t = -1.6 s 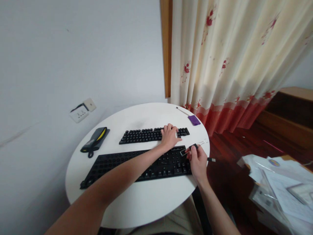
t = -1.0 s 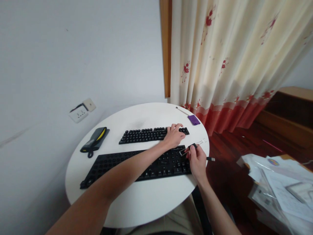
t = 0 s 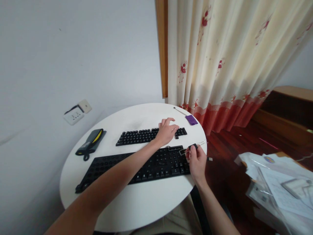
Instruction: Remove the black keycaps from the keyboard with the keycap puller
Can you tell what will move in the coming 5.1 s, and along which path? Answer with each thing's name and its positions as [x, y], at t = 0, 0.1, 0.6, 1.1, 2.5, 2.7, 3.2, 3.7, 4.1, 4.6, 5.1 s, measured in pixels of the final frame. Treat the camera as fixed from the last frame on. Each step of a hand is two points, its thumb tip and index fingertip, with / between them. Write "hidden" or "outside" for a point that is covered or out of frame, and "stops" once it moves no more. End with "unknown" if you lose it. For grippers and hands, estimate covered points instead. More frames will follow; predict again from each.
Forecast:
wire keycap puller with black handle: [194, 148] [195, 147] [186, 150] [178, 157] [185, 149] [190, 147] [193, 146] [192, 147] [192, 147] [192, 149] [184, 156]
small black keycap: hidden hidden hidden hidden [179, 158] [180, 157] [179, 137] stops
left hand: [178, 128]/[179, 129] [172, 126]/[175, 126] [174, 162]/[177, 161] [181, 170]/[179, 167] [180, 163]/[182, 160] [180, 157]/[181, 154] [183, 140]/[183, 138] [183, 140]/[182, 136] [182, 138]/[181, 132] [179, 146]/[182, 147] [183, 166]/[180, 163]
right hand: [192, 146]/[189, 151] [194, 145]/[191, 151] [183, 153]/[183, 156] [176, 163]/[173, 166] [184, 151]/[183, 156] [188, 148]/[187, 155] [191, 146]/[188, 152] [191, 147]/[188, 153] [191, 146]/[188, 153] [189, 151]/[189, 157] [182, 160]/[180, 164]

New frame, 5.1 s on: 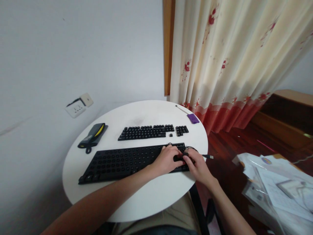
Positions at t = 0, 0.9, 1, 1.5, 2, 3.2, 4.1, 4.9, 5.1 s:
wire keycap puller with black handle: [186, 153] [194, 149] [194, 149] [195, 149] [198, 149] [200, 149] [201, 149] [187, 147] [190, 151]
small black keycap: hidden hidden hidden [189, 157] [189, 156] [183, 134] [183, 132] [184, 134] [184, 134]
left hand: [185, 163]/[181, 160] [184, 157]/[187, 155] [185, 157]/[188, 155] [186, 159]/[189, 155] [187, 159]/[189, 155] [188, 139]/[186, 132] [187, 134]/[184, 125] [190, 174]/[188, 157] [190, 174]/[188, 158]
right hand: [184, 156]/[182, 160] [192, 149]/[190, 155] [192, 150]/[189, 154] [193, 151]/[190, 156] [195, 149]/[192, 155] [197, 149]/[193, 153] [199, 149]/[194, 153] [187, 148]/[190, 155] [189, 154]/[188, 158]

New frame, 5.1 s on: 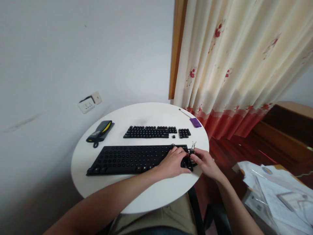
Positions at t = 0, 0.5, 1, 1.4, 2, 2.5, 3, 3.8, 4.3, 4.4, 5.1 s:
wire keycap puller with black handle: [192, 152] [191, 154] [193, 150] [195, 151] [196, 152] [197, 152] [197, 151] [202, 150] stops
long black keycap: hidden hidden hidden hidden hidden [189, 165] [190, 164] [190, 139] stops
left hand: [191, 174]/[189, 159] [191, 171]/[188, 163] [192, 167]/[189, 162] [192, 166]/[192, 158] [194, 169]/[191, 161] [190, 170]/[193, 162] [189, 169]/[195, 162] [193, 143]/[192, 138] [192, 142]/[193, 133] stops
right hand: [191, 154]/[190, 158] [191, 157]/[190, 161] [193, 152]/[194, 160] [195, 153]/[194, 160] [194, 154]/[195, 162] [195, 154]/[196, 163] [195, 153]/[194, 160] [200, 151]/[198, 157] stops

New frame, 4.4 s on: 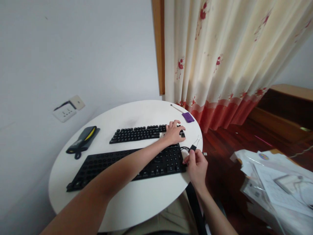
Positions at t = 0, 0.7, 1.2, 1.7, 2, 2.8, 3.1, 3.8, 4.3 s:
wire keycap puller with black handle: [193, 149] [192, 149] [192, 148] [192, 149] [191, 148] [192, 148] [191, 149] [193, 150] [179, 153]
black keyboard: [131, 164] [131, 164] [131, 164] [131, 164] [131, 164] [131, 164] [134, 167] [134, 173] [134, 176]
left hand: [185, 139]/[185, 131] [184, 138]/[185, 132] [187, 135]/[185, 132] [182, 129]/[184, 127] [185, 131]/[184, 130] [129, 131]/[132, 130] [94, 160]/[99, 155] [85, 171]/[96, 163] [73, 181]/[84, 173]
right hand: [191, 150]/[189, 159] [190, 150]/[189, 159] [190, 151]/[189, 159] [189, 150]/[188, 158] [190, 150]/[188, 158] [190, 150]/[188, 160] [189, 151]/[188, 160] [191, 151]/[190, 161] [177, 156]/[178, 164]

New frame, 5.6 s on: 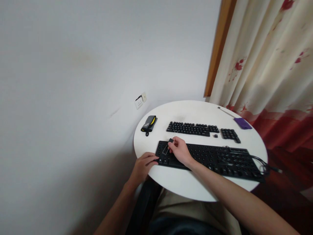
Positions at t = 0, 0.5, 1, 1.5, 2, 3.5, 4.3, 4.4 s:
wire keycap puller with black handle: [171, 142] [157, 149] [158, 150] [161, 144] [171, 136] [172, 136] stops
black keycap: hidden hidden hidden [157, 154] [165, 143] stops
left hand: [157, 161]/[159, 159] [156, 163]/[157, 158] [157, 163]/[158, 159] [159, 157]/[160, 151] [167, 145]/[166, 138] [167, 144]/[167, 140] [166, 144]/[170, 142] [166, 145]/[170, 142]
right hand: [169, 143]/[171, 145] [156, 153]/[160, 155] [157, 153]/[159, 156] [159, 147]/[161, 149] [170, 138]/[169, 140] stops

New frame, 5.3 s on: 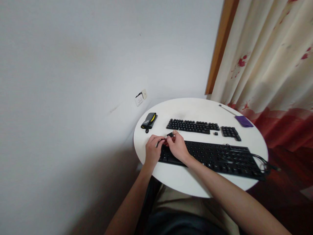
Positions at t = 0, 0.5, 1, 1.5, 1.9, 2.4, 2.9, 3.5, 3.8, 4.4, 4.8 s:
wire keycap puller with black handle: [170, 135] [172, 133] [172, 135] [183, 127] [188, 124] [189, 123] [189, 122] [189, 122] [189, 122] [188, 122] [167, 139]
black keycap: [163, 140] [162, 141] [162, 142] [162, 126] [163, 131] [163, 132] [164, 132] [166, 131] stops
left hand: [163, 140]/[165, 139] [163, 140]/[165, 139] [164, 141]/[164, 141] [165, 127]/[165, 126] [168, 134]/[165, 132] [166, 134]/[165, 132] [167, 135]/[166, 132] [167, 132]/[167, 131] [168, 131]/[168, 128] [168, 131]/[167, 126] [160, 132]/[161, 132]
right hand: [167, 136]/[169, 137] [169, 134]/[170, 135] [169, 136]/[170, 136] [180, 128]/[180, 129] [185, 124]/[185, 126] [186, 123]/[187, 125] [186, 123]/[186, 125] [186, 123]/[186, 125] [186, 123]/[186, 125] [185, 122]/[185, 125] [166, 140]/[167, 145]

